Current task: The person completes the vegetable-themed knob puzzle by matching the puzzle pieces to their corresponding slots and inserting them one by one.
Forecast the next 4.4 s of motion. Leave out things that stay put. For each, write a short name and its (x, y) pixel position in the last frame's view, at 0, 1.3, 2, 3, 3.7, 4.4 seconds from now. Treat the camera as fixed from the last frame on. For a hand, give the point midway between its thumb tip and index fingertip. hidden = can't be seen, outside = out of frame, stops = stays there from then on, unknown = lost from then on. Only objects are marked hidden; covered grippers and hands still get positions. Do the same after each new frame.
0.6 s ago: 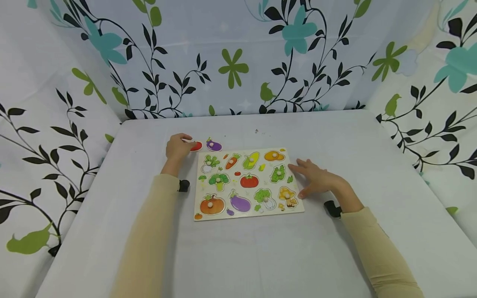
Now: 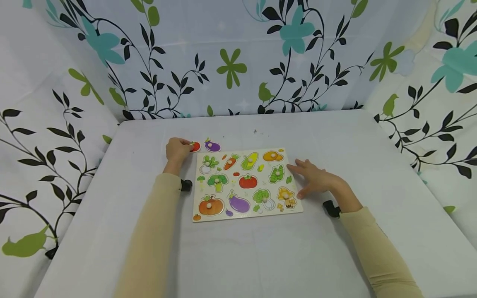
red tomato puzzle piece: (193, 147) (249, 182) stops
purple eggplant puzzle piece: (212, 146) (212, 146) (212, 146) (213, 147) (224, 155) (239, 204)
left hand: (187, 145) (243, 180) (232, 158) (208, 145) (217, 153) (232, 202)

